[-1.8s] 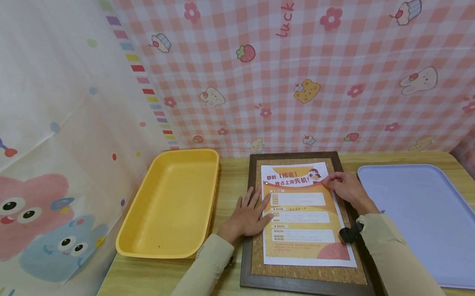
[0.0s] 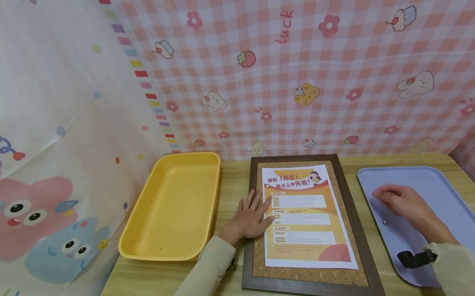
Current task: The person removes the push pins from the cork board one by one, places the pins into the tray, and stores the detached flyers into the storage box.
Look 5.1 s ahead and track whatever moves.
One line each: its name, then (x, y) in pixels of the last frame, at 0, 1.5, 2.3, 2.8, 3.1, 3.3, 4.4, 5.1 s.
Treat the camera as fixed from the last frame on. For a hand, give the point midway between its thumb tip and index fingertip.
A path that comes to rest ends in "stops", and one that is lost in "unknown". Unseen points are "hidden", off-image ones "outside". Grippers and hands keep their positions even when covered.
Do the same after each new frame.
silver push pin: (373, 194) hidden (382, 207) stops

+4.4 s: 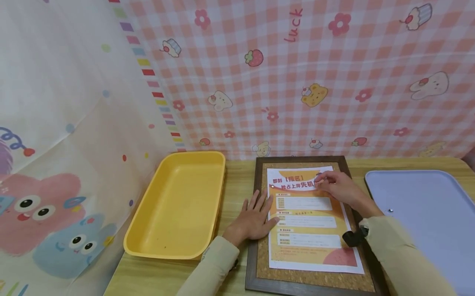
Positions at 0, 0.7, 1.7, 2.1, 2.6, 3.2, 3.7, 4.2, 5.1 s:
right hand: (311, 182) (285, 182) (271, 183) stops

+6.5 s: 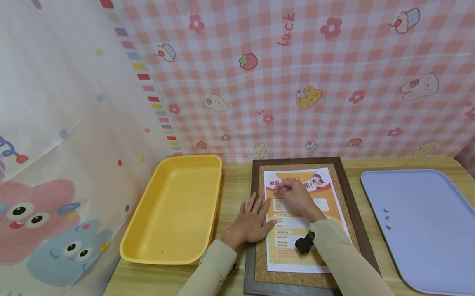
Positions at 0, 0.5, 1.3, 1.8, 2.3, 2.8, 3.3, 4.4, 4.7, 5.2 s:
silver push pin: (274, 191) (279, 192) (297, 193) (316, 191) (338, 193) (357, 195) (376, 201) (393, 211) stops
right hand: (273, 189) (278, 191) (295, 190) (313, 190) (332, 191) (350, 191) (368, 197) (387, 206) stops

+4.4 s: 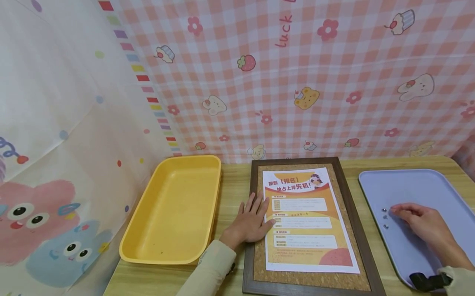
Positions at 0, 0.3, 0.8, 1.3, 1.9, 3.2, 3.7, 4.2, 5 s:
right hand: (385, 206) (384, 206) (383, 207) (383, 207) (379, 200) (323, 181) (321, 180) (322, 180) (322, 196)

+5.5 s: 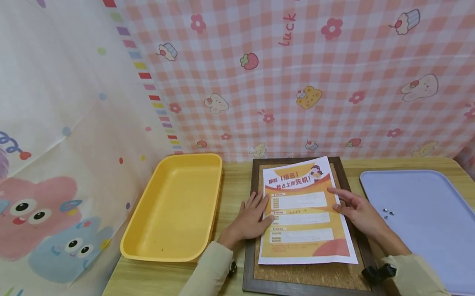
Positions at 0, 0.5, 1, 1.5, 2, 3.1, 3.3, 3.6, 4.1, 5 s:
orange and white printed flyer: (301, 211) (298, 203) (288, 200) (264, 198) (236, 196) (195, 201) (191, 202) (184, 204) (177, 209) (183, 213)
left hand: (269, 201) (266, 195) (254, 191) (232, 191) (208, 191) (174, 198) (170, 198) (165, 198) (161, 199) (167, 202)
right hand: (324, 192) (322, 186) (313, 181) (292, 177) (266, 176) (223, 182) (217, 185) (210, 187) (204, 196) (201, 199)

